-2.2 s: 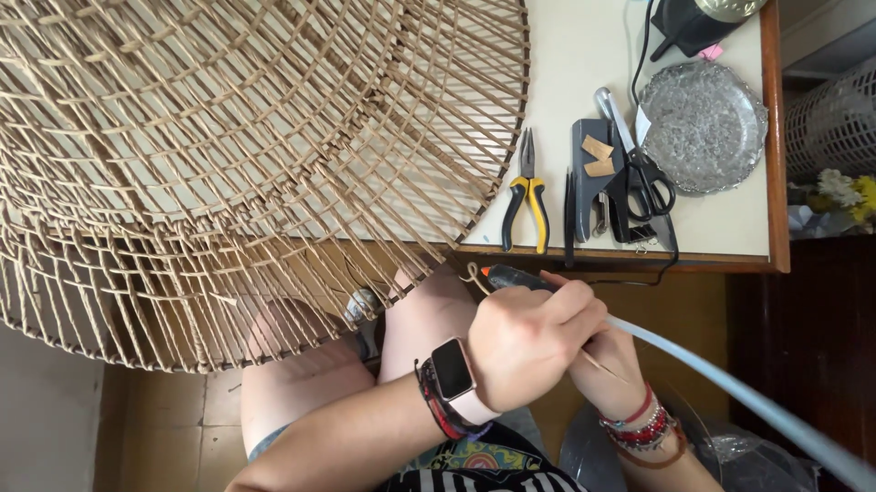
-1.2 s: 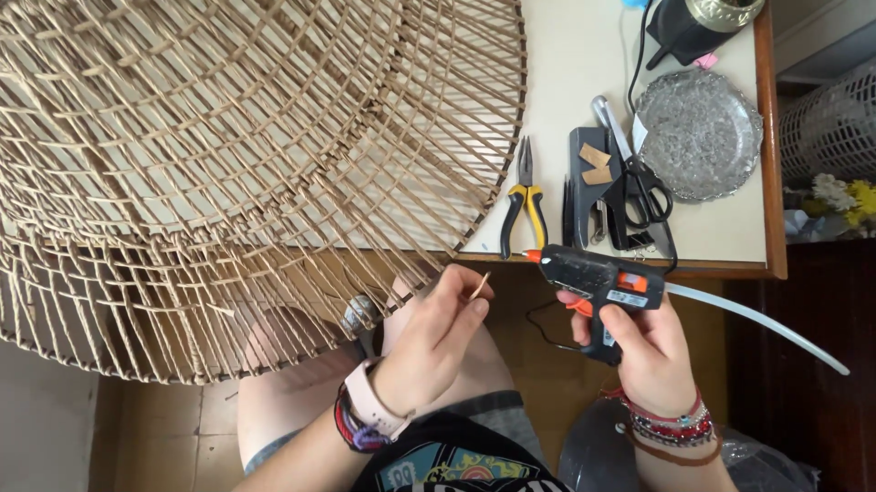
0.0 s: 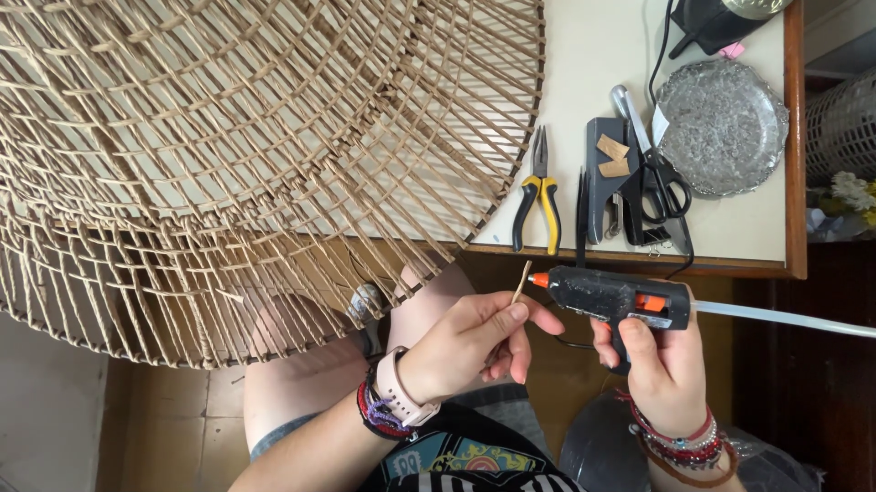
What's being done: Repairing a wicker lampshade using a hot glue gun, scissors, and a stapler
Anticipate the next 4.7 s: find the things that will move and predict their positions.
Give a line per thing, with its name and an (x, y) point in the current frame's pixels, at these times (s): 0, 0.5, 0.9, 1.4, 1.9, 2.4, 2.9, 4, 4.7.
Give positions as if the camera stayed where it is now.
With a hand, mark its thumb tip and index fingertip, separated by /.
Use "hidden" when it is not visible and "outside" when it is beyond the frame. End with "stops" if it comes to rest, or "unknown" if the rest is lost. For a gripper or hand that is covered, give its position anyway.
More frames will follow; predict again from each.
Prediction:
black hot glue gun: (616, 301) (615, 302) (618, 299) (619, 296) (731, 214) (713, 176) (705, 168) stops
short wicker strand: (520, 286) (521, 287) (523, 289) (525, 290) (549, 265) (534, 244) (410, 285) (279, 298) (286, 297)
left hand: (525, 306)/(559, 328) (524, 306)/(556, 331) (527, 309)/(558, 336) (531, 310)/(559, 338) (553, 283)/(580, 313) (542, 257)/(574, 267) (431, 304)/(447, 267) (219, 306)/(270, 287) (223, 307)/(268, 288)
right hand: (625, 314)/(615, 308) (622, 314)/(611, 311) (628, 313)/(627, 308) (630, 307)/(627, 306) (755, 220)/(724, 209) (716, 225)/(721, 206) (444, 321)/(446, 295) (293, 298)/(304, 321) (299, 299)/(310, 320)

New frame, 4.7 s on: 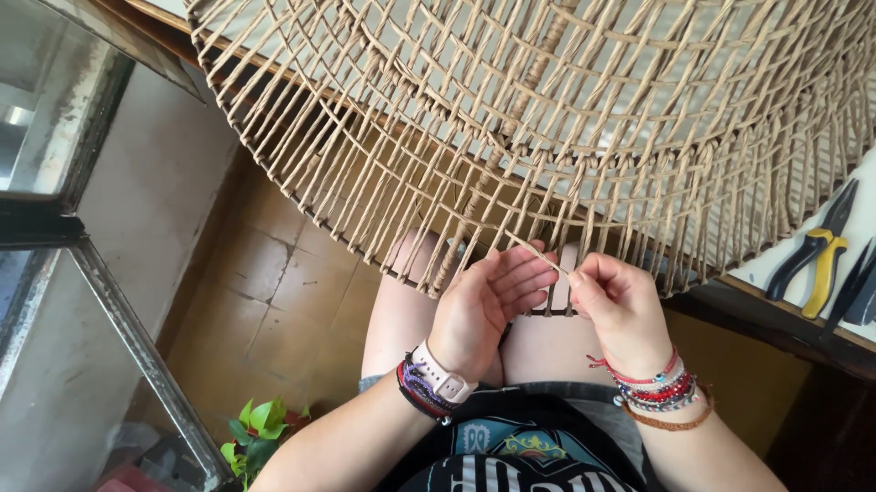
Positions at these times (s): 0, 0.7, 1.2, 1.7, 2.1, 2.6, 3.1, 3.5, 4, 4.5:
short wicker strand: (554, 265) (547, 265) (550, 272) (538, 279) (544, 294) (515, 305) (508, 299) (504, 298) (490, 295) (481, 301)
yellow and black pliers: (820, 246) (820, 246) (820, 246) (818, 239) (864, 255) (593, 300) (583, 299) (588, 297) (579, 298) (568, 301)
left hand: (496, 252)/(539, 249) (540, 257)/(543, 247) (539, 254)/(543, 253) (515, 259)/(524, 258) (522, 261)/(529, 269) (507, 274)/(513, 281) (506, 273)/(507, 283) (504, 272)/(507, 283) (490, 265)/(488, 275) (474, 299)/(457, 319)
right hand: (571, 273)/(576, 298) (565, 279)/(573, 305) (568, 284)/(571, 300) (774, 276)/(848, 256) (835, 287)/(854, 281) (628, 331)/(592, 289) (623, 325)/(585, 284) (631, 300)/(597, 280) (602, 322)/(579, 295) (588, 327)/(571, 327)

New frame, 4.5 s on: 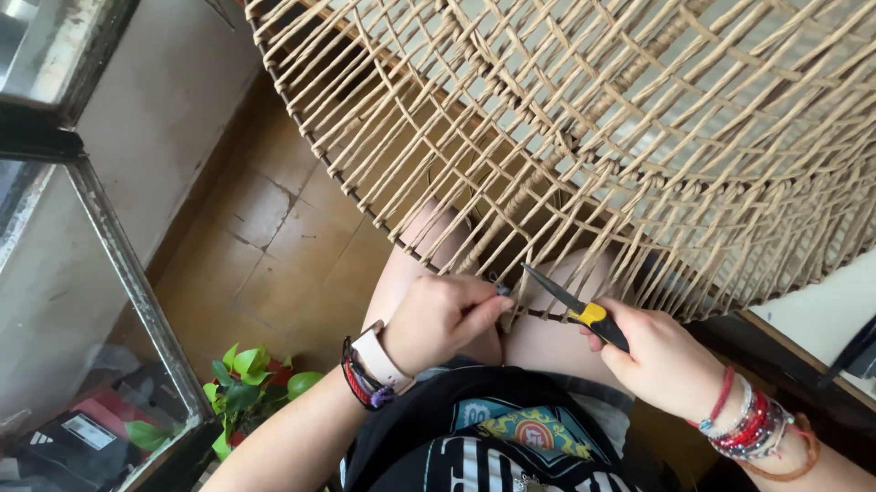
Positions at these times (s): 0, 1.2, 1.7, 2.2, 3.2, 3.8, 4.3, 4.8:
yellow and black pliers: (590, 314) (574, 317) (569, 301) (572, 309) (849, 330) (832, 311) stops
left hand: (509, 306)/(486, 321) (520, 278)/(525, 291) (522, 277)/(514, 295) (519, 284)/(524, 288) (780, 391)/(809, 356) outside outside outside
right hand: (607, 344)/(589, 340) (594, 357)/(569, 348) (584, 329)/(575, 323) (588, 334)/(579, 325) (801, 347)/(830, 327) (864, 357)/outside outside outside

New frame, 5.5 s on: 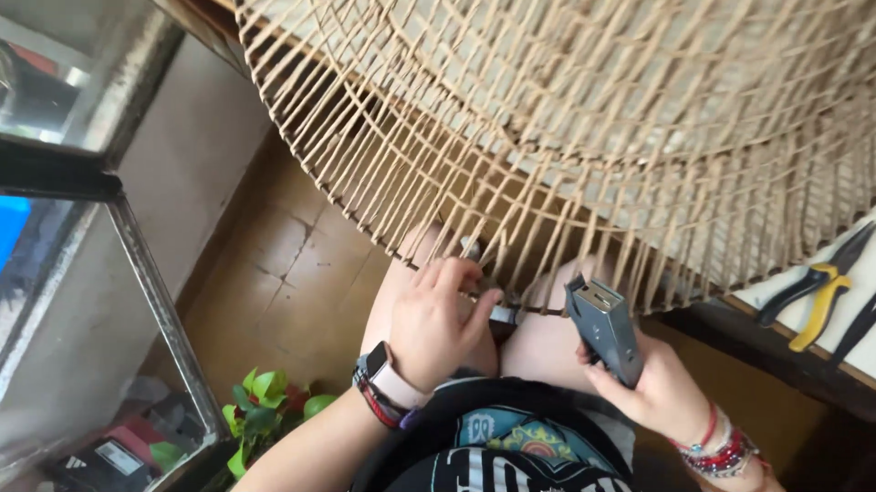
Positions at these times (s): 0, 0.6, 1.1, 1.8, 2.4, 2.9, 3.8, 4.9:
gray metal stapler: (605, 331) (571, 318) (538, 316) (542, 321) (570, 328) (577, 338) (573, 335) (648, 321)
left hand: (496, 289)/(478, 283) (466, 256)/(474, 269) (460, 250)/(465, 265) (458, 247)/(465, 258) (479, 271)/(494, 257) (489, 265)/(489, 258) (486, 250)/(493, 246) (604, 337)/(618, 307)
right hand: (588, 369)/(580, 360) (564, 356)/(567, 326) (523, 342)/(532, 324) (527, 345)/(541, 342) (558, 354)/(558, 343) (571, 365)/(572, 329) (566, 368)/(561, 342) (627, 365)/(614, 345)

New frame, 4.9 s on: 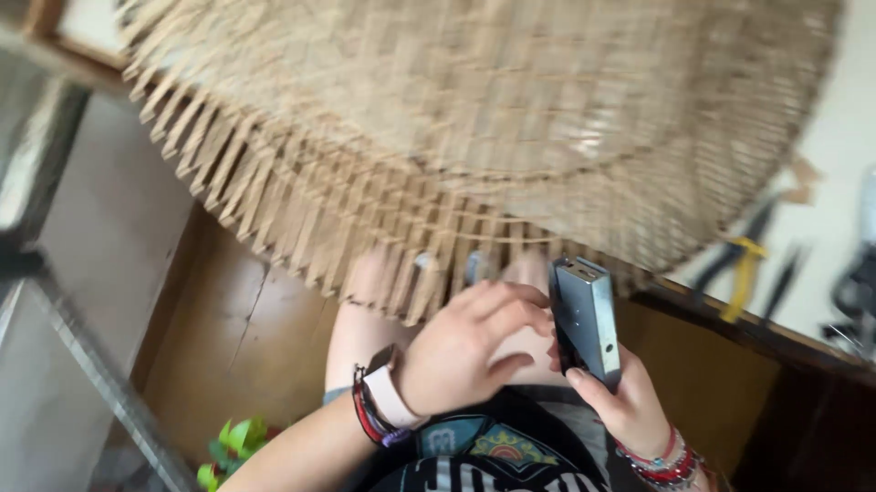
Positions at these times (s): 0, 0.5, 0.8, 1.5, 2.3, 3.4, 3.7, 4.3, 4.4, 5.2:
gray metal stapler: (584, 324) (789, 291) (805, 276) outside hidden hidden hidden hidden hidden hidden
black tweezers: (782, 284) (782, 284) (803, 279) (844, 293) (513, 317) (461, 301) (452, 289) stops
left hand: (534, 356)/(541, 326) (769, 319)/(771, 246) (792, 301)/(790, 226) (816, 321)/(874, 278) (430, 307)/(427, 293) (422, 300)/(432, 284) (421, 286)/(424, 274) stops
right hand: (571, 370)/(558, 352) (789, 360)/(828, 319) (788, 299)/(816, 283) (830, 324)/(852, 310) (517, 323)/(515, 310) (488, 325)/(470, 299) (483, 312)/(465, 289) (483, 322)/(465, 297) (475, 311)/(464, 292) (494, 321)/(463, 298)

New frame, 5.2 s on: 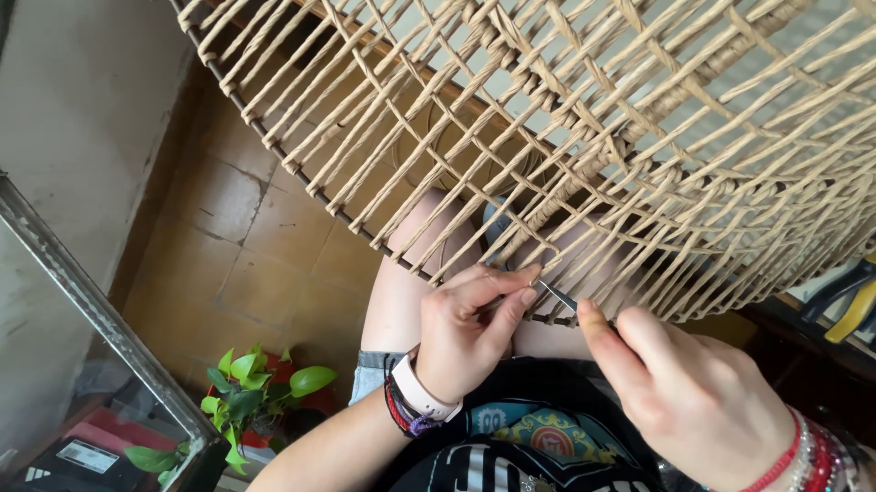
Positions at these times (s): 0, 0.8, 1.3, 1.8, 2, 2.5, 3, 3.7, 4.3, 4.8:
black tweezers: (565, 301) (561, 296) (559, 296) (599, 333) (576, 337) (571, 333) (565, 327) (578, 334) (582, 333) (595, 341)
left hand: (531, 293)/(536, 275) (531, 292)/(536, 275) (530, 295)/(535, 278) (531, 305)/(531, 298) (520, 315)/(529, 297) (522, 317)/(529, 300) (527, 320)/(534, 306) (530, 332)/(536, 317) (537, 335)/(543, 317) (541, 337)/(547, 321)
right hand: (627, 347)/(590, 313) (627, 340)/(585, 313) (616, 343)/(587, 312) (630, 368)/(626, 337) (607, 368)/(602, 340) (597, 368)/(595, 338) (598, 359)/(592, 341) (606, 359)/(595, 344) (617, 358)/(601, 340) (615, 360)/(600, 341)

